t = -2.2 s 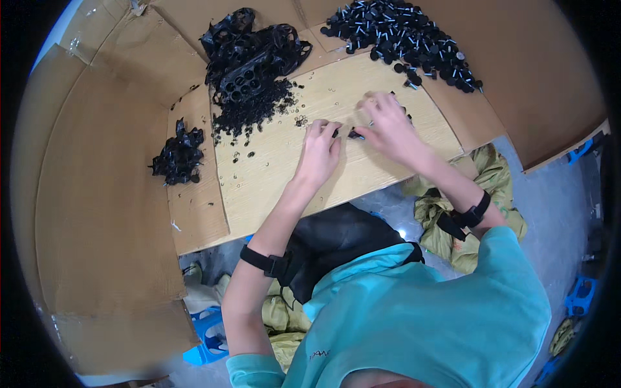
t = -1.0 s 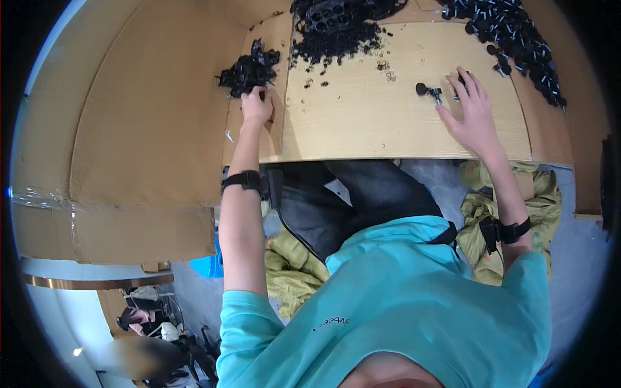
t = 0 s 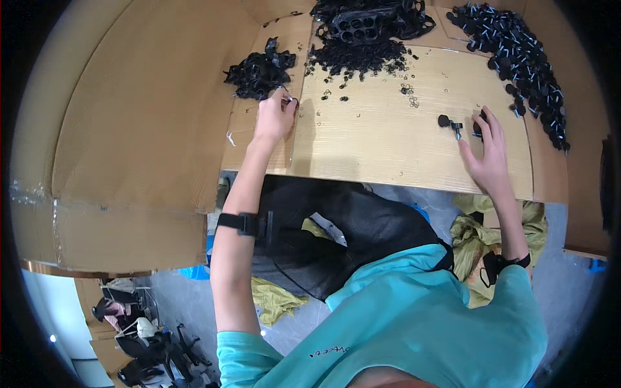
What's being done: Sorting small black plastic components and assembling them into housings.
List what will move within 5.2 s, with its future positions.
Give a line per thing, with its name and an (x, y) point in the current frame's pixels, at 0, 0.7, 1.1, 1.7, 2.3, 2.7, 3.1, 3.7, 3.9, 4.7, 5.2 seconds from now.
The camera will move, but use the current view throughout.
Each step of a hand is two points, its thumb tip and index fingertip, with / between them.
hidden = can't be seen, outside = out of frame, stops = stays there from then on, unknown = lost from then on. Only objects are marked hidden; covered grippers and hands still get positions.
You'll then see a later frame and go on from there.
black perforated rubber molding sheet: hidden (258, 78) (257, 79) (276, 68) (297, 83) (315, 96) (319, 98) (337, 87) (338, 100) (350, 87) (361, 82)
black rubber foot with bolt: (289, 101) (410, 123) hidden hidden (409, 123) stops
black rubber foot with bolt: hidden hidden hidden hidden (307, 70) (326, 81) (372, 68) (406, 98) stops
black rubber foot with bolt: hidden hidden hidden hidden hidden hidden hidden hidden hidden (360, 77) (368, 68)
left hand: (294, 102)/(288, 99) (406, 129)/(407, 116) (271, 95)/(267, 86) (284, 72)/(273, 55) (306, 76)/(304, 75) (315, 82)/(327, 83) (309, 81)/(322, 86) (343, 86)/(341, 85) (339, 91)/(338, 90) (347, 76)/(354, 82) (357, 74)/(368, 74)
right hand: (466, 142)/(477, 117) (459, 136)/(460, 112) (362, 104)/(352, 86) (287, 61)/(285, 58) (302, 72)/(311, 48) (328, 82)/(328, 78) (376, 72)/(374, 71) (345, 119)/(348, 99) (350, 98)/(348, 88) (364, 75)/(363, 72) (367, 67)/(367, 65)

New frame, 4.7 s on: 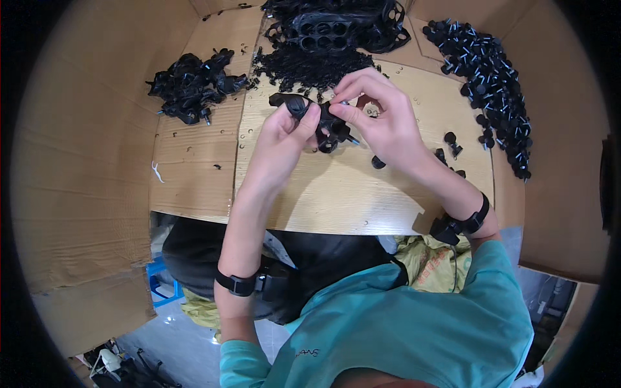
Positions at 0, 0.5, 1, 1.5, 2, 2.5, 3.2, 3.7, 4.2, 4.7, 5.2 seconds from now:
black perforated rubber molding sheet: (315, 118) (330, 113) (325, 115) (308, 118) (311, 125) (289, 119) (296, 35) hidden hidden hidden hidden
black perforated rubber molding sheet: hidden hidden hidden hidden hidden hidden (220, 85) (245, 82) (211, 70) (240, 76) (353, 109)
black rubber foot with bolt: (332, 109) (345, 97) (363, 93) hidden hidden hidden hidden hidden hidden hidden hidden
black rubber foot with bolt: hidden hidden hidden (341, 128) (353, 121) (416, 109) (405, 121) hidden hidden hidden hidden
left hand: (312, 103)/(318, 110) (329, 104)/(340, 102) (328, 102)/(341, 105) (319, 108)/(315, 100) (339, 117)/(342, 121) (298, 112)/(301, 113) (261, 42)/(240, 35) (213, 73)/(206, 73) (156, 42)/(176, 58) (224, 53)/(238, 71) (334, 78)/(340, 86)
right hand: (337, 107)/(336, 101) (345, 96)/(343, 93) (366, 75)/(361, 75) (346, 144)/(339, 110) (359, 125)/(354, 110) (426, 106)/(417, 99) (410, 127)/(404, 112) (382, 126)/(371, 102) (289, 103)/(280, 98) (289, 65)/(287, 32) (366, 82)/(361, 85)

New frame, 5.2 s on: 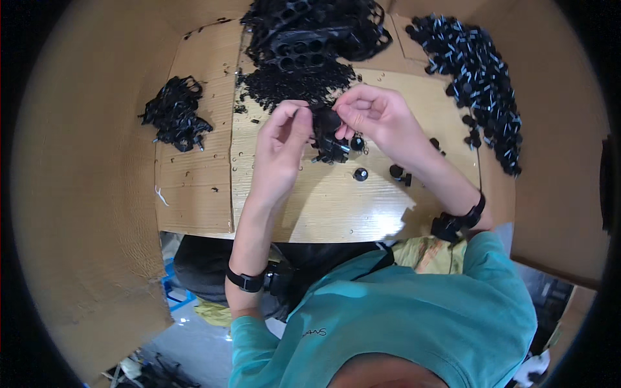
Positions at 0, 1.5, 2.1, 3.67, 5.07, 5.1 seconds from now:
black perforated rubber molding sheet: (328, 138) (310, 139) (285, 144) (305, 164) (298, 162) (297, 163)
black rubber foot with bolt: hidden (328, 142) (358, 125) hidden hidden hidden
black rubber foot with bolt: hidden hidden (296, 170) (345, 122) hidden hidden
black rubber foot with bolt: hidden hidden hidden (323, 146) (320, 158) (319, 160)
black rubber foot with bolt: hidden hidden hidden (336, 170) (326, 183) (325, 185)
left hand: (308, 110)/(315, 114) (299, 134)/(299, 135) (256, 129)/(268, 153) (270, 159)/(290, 152) (295, 157)/(295, 145) (296, 158)/(295, 146)
right hand: (338, 111)/(334, 113) (334, 147)/(334, 144) (361, 120)/(358, 116) (353, 123)/(348, 126) (333, 160)/(327, 154) (333, 161)/(326, 154)

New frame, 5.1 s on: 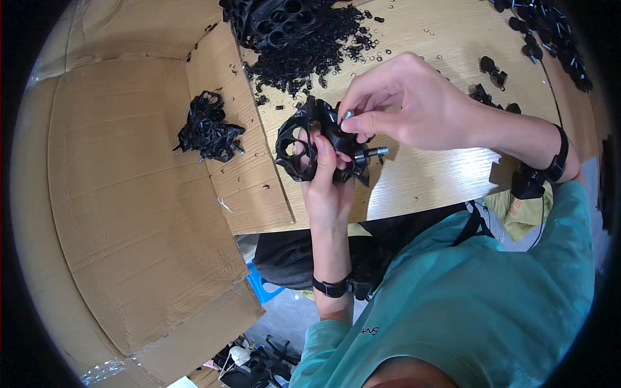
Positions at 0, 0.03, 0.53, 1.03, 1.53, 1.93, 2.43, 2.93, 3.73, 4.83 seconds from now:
black perforated rubber molding sheet: (318, 144) (319, 145) (306, 154) (319, 145) (319, 150) (320, 152) (304, 162) (302, 177) (312, 87) hidden
black rubber foot with bolt: (341, 131) (340, 134) (364, 84) hidden hidden hidden hidden hidden hidden hidden
black rubber foot with bolt: (365, 154) (366, 157) (325, 156) (340, 134) (345, 133) (348, 127) (391, 93) hidden hidden hidden
black rubber foot with bolt: hidden hidden (327, 128) (329, 122) (331, 117) (330, 109) (314, 125) (366, 98) hidden hidden
left hand: (317, 138)/(315, 123) (319, 138)/(317, 123) (266, 154)/(283, 148) (319, 140)/(316, 135) (320, 137)/(324, 126) (318, 136)/(327, 129) (276, 154)/(293, 152) (284, 173)/(280, 156) (329, 139)/(336, 130) (409, 276)/(396, 271)
right hand: (357, 129)/(348, 123) (357, 129)/(348, 123) (369, 81)/(365, 69) (345, 149)/(344, 125) (357, 132)/(358, 123) (352, 113)/(360, 110) (392, 87)/(385, 82) (372, 100)/(367, 94) (308, 42)/(305, 27) (459, 257)/(446, 250)

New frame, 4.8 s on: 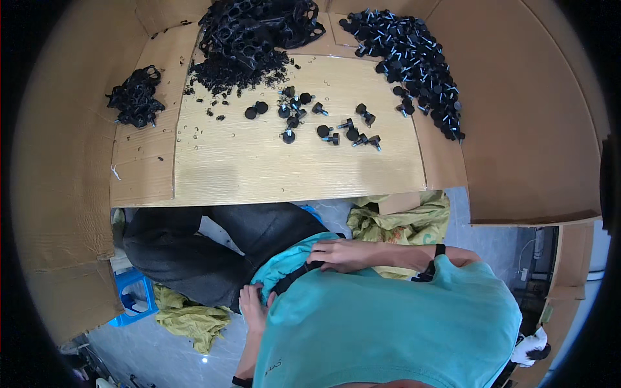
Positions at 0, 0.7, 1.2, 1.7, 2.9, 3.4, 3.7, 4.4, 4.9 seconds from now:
long black perforated rubber sheet: (136, 99) (136, 99) (136, 99) (136, 99) (148, 106) (149, 90) (155, 81) (166, 60) (145, 99)
left hand: (274, 296)/(261, 288) (248, 192)/(239, 172) (290, 123)/(284, 103) (163, 121)/(151, 111) (254, 216)/(245, 212) (194, 92)/(183, 85) (170, 89)/(150, 85) (119, 96)/(109, 83) (97, 72)/(98, 78)
right hand: (324, 270)/(311, 261) (371, 130)/(380, 99) (327, 128)/(325, 102) (325, 133)/(320, 106) (167, 96)/(170, 88) (154, 63)/(160, 56) (139, 58)/(144, 60) (134, 28)/(138, 34) (150, 81)/(149, 66)

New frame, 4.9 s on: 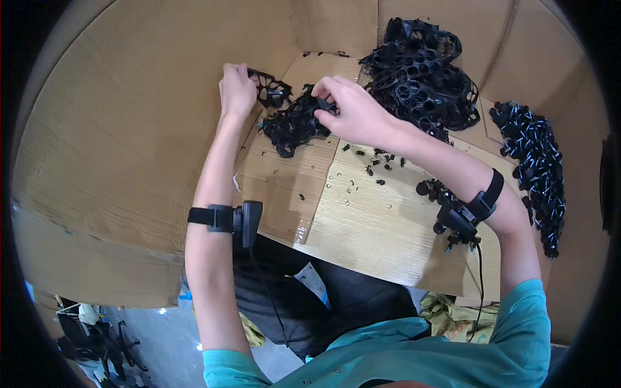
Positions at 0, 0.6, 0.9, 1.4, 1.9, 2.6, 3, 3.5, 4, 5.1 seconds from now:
black perforated rubber molding sheet: (269, 89) (371, 145) (391, 191) (387, 209) (372, 207) (375, 204) (380, 201) (385, 199) (361, 182) (407, 155)
black rubber foot with bolt: hidden (381, 156) (416, 194) (447, 195) hidden hidden hidden hidden hidden hidden
left hand: (244, 66)/(242, 72) (339, 87)/(340, 92) (413, 195)/(393, 207) (391, 202)/(394, 199) (381, 217)/(363, 199) (385, 227)/(375, 213) (391, 211)/(383, 203) (353, 188)/(376, 180) (331, 175)/(351, 175) (421, 185)/(413, 165)
right hand: (318, 110)/(320, 93) (387, 160)/(386, 147) (423, 198)/(426, 191) (455, 195)/(455, 190) (414, 240)/(420, 208) (411, 222)/(406, 195) (413, 225)/(420, 206) (412, 217)/(426, 199) (438, 200)/(435, 181) (446, 206)/(449, 146)

